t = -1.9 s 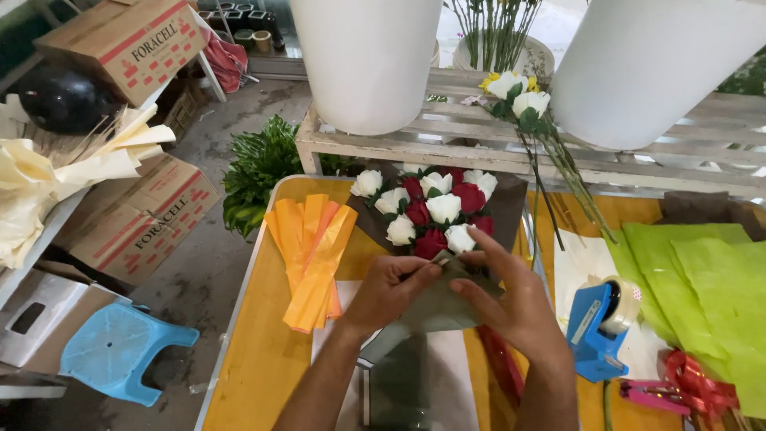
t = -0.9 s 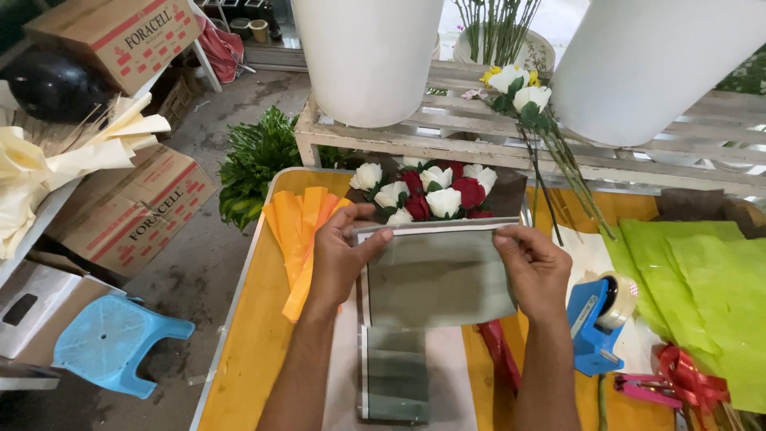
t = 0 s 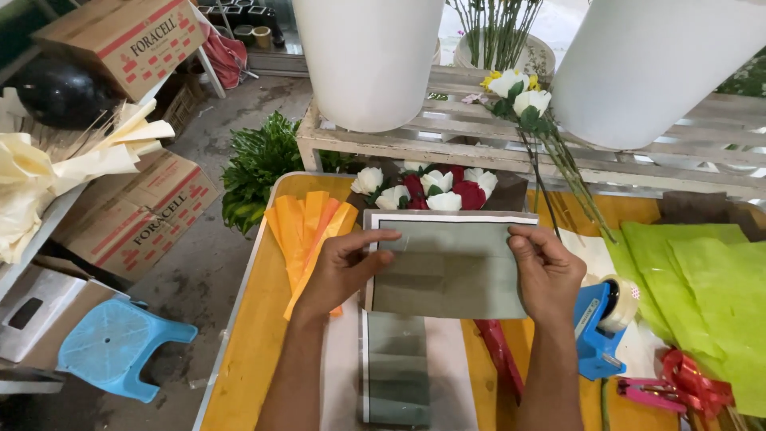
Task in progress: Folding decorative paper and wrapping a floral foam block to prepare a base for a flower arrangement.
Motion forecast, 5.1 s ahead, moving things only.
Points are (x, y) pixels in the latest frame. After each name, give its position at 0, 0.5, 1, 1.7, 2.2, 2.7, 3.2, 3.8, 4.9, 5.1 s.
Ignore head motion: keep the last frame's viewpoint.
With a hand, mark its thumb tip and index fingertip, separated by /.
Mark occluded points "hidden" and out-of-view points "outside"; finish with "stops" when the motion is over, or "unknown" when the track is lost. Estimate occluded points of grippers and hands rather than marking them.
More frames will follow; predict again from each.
grey-green wrapping paper sheet with white border: (446, 265) (446, 262) (444, 260) (446, 235) (438, 259) (441, 265) (442, 246) (446, 235) (329, 249) (327, 239)
left hand: (385, 253)/(395, 232) (381, 238)/(394, 226) (387, 237)/(394, 219) (380, 259)/(381, 226) (377, 239)/(377, 237) (374, 244)/(385, 238) (362, 264)/(381, 235) (367, 236)/(375, 232) (277, 201)/(296, 188) (293, 199)/(332, 187)
right hand: (515, 233)/(515, 226) (507, 240)/(506, 236) (505, 244)/(505, 237) (504, 259)/(509, 241) (504, 250)/(505, 237) (508, 261)/(494, 259) (520, 245)/(499, 250) (525, 236)/(512, 248) (370, 331)/(360, 331) (370, 318)/(360, 322)

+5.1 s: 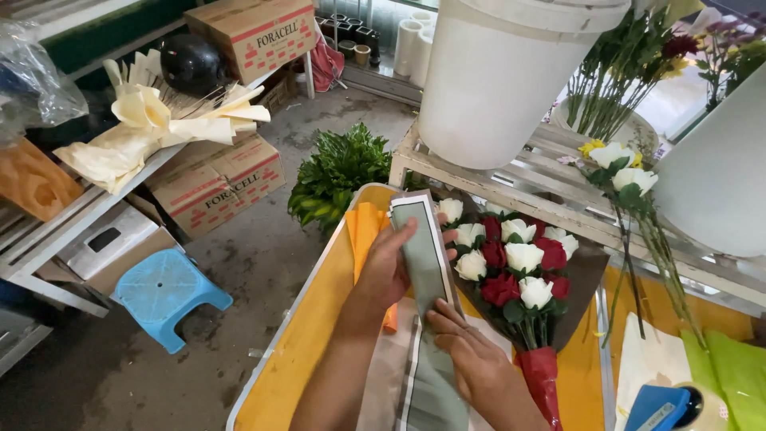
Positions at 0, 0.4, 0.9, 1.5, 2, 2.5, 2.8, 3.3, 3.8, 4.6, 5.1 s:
grey-green wrapping paper sheet with white border: (425, 260) (439, 275) (496, 360) (494, 378) (497, 373) (512, 353) (512, 354) (492, 300) (495, 319) (552, 338) (555, 297)
left hand: (405, 214)/(439, 213) (440, 233)/(458, 233) (530, 328)/(525, 338) (529, 313)/(534, 338) (520, 317)/(526, 341) (536, 304)/(523, 329) (548, 296)/(534, 321) (499, 252)/(498, 278) (507, 267)/(510, 281) (527, 339)/(530, 352) (523, 313)/(522, 328)
right hand: (449, 348)/(437, 349) (444, 364)/(443, 358) (536, 310)/(544, 293) (544, 308)/(548, 288) (560, 304)/(556, 300) (566, 299)/(577, 281) (566, 298)/(578, 282) (481, 309)/(531, 261) (492, 321)/(538, 259) (601, 301)/(643, 290) (554, 299)/(607, 277)

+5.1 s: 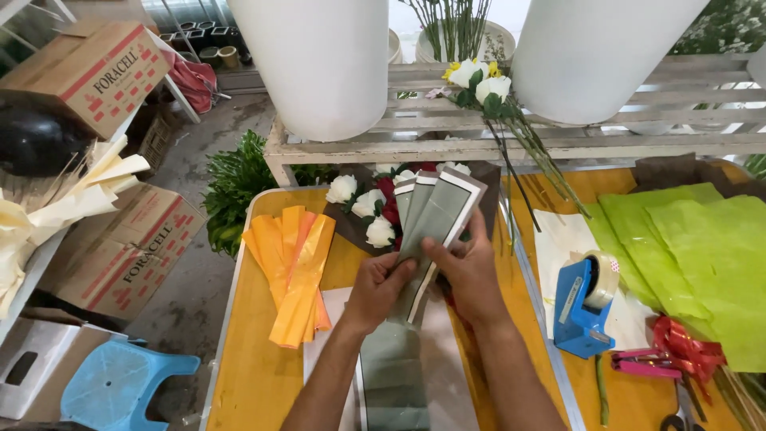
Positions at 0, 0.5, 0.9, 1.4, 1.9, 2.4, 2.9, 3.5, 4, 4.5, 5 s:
grey-green wrapping paper sheet with white border: (433, 237) (459, 242) (459, 250) (382, 255) (357, 266) (377, 260) (393, 261) (442, 298) (459, 314) (476, 333) (465, 318)
left hand: (416, 263)/(420, 278) (326, 267)/(394, 223) (442, 311)/(443, 259) (364, 243)/(357, 231) (370, 246)/(363, 241) (396, 245)/(376, 228) (378, 249)/(380, 221) (462, 295)/(451, 258) (480, 316)/(471, 278) (496, 337)/(490, 298) (484, 319)/(479, 282)
right hand: (423, 243)/(471, 198) (446, 230)/(468, 216) (461, 235)/(474, 230) (399, 261)/(429, 236) (395, 263)/(407, 216) (395, 265)/(410, 217) (408, 264)/(429, 211) (454, 328)/(486, 287) (623, 327)/(628, 322) (605, 319)/(623, 310) (609, 353)/(614, 339)

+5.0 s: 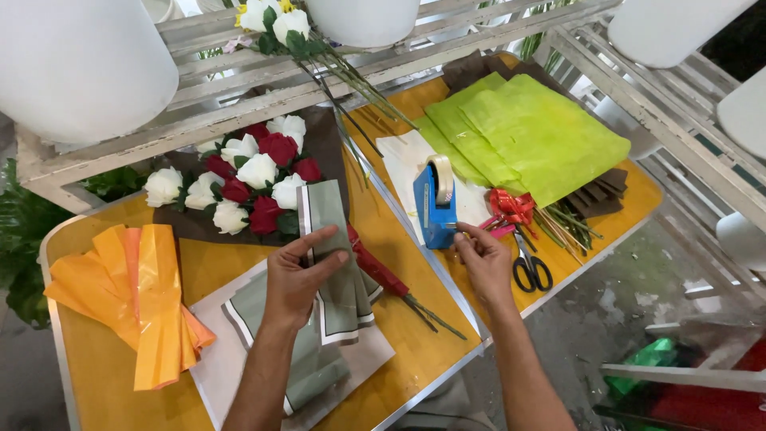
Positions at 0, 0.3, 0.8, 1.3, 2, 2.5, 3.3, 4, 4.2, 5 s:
grey-green wrapping paper sheet with white border: (333, 262) (333, 261) (339, 268) (349, 274) (345, 276) (342, 272) (336, 277) (350, 287) (348, 284) (331, 257)
left hand: (349, 255)/(333, 224) (352, 255)/(335, 224) (358, 262)/(343, 229) (355, 273)/(359, 244) (348, 275)/(362, 242) (351, 269)/(357, 243) (347, 267)/(350, 242) (366, 275)/(363, 245) (370, 274)/(363, 243) (332, 248)/(280, 199)
right hand: (458, 236)/(459, 223) (455, 241)/(451, 225) (455, 256)/(461, 216) (387, 277)/(375, 211) (376, 264)/(367, 194) (377, 267)/(365, 197) (384, 268)/(372, 197) (375, 271)/(391, 186) (369, 267)/(403, 183) (349, 242)/(363, 188)

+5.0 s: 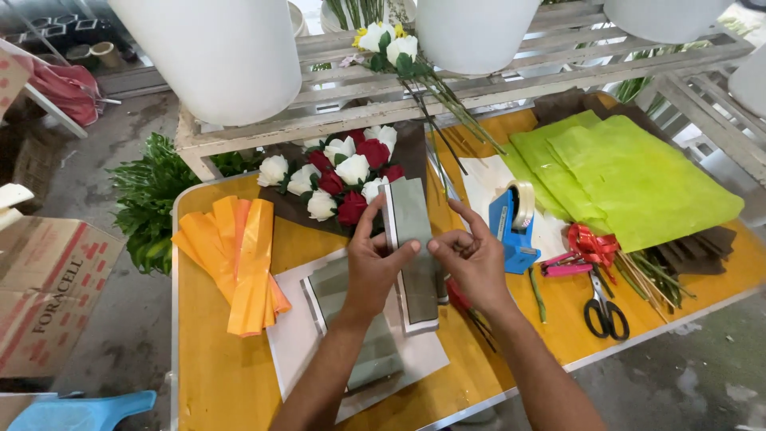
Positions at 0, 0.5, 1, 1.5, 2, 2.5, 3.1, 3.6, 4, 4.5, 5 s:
grey-green wrapping paper sheet with white border: (414, 255) (394, 239) (375, 232) (354, 216) (418, 219) (403, 230) (407, 239) (384, 230) (371, 226) (358, 221) (362, 221)
left hand: (420, 246)/(380, 196) (399, 225)/(373, 206) (371, 216)/(349, 197) (342, 211)/(332, 217) (385, 255)/(387, 222) (397, 248)/(389, 215) (404, 249)/(394, 210) (387, 226)/(387, 214) (368, 221)/(370, 233) (354, 214)/(351, 227) (366, 223)/(372, 215)
right hand: (433, 245)/(453, 199) (435, 232)/(450, 195) (455, 214)/(443, 192) (480, 229)/(459, 210) (418, 197)/(423, 186) (397, 212)/(399, 200) (429, 166)/(440, 140) (398, 231)/(429, 190) (393, 245)/(404, 211) (394, 249)/(394, 231) (381, 234)/(390, 211)

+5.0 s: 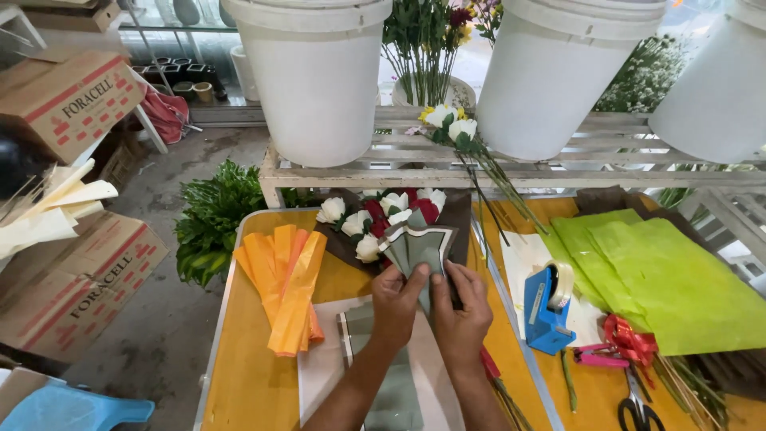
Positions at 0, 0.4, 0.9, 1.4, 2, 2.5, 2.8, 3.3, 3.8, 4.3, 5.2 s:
grey-green wrapping paper sheet with white border: (421, 263) (434, 285) (437, 299) (437, 302) (421, 261) (410, 309) (422, 325) (442, 299) (442, 299) (442, 306) (456, 309)
left hand: (425, 266)/(429, 261) (442, 268)/(439, 273) (447, 278)/(440, 281) (446, 285)/(446, 280) (432, 267)/(429, 256) (395, 288)/(414, 282) (392, 252)/(447, 298) (460, 292)/(457, 289) (461, 283)/(450, 298) (464, 291)/(455, 298) (479, 295)/(468, 299)
right hand: (437, 278)/(448, 259) (462, 250)/(466, 231) (476, 235)/(473, 223) (454, 246)/(491, 207) (432, 298)/(452, 268) (443, 307)/(447, 305) (461, 292)/(457, 297) (481, 291)/(499, 260) (455, 297)/(493, 254) (489, 238)/(503, 221) (573, 320)/(575, 317)

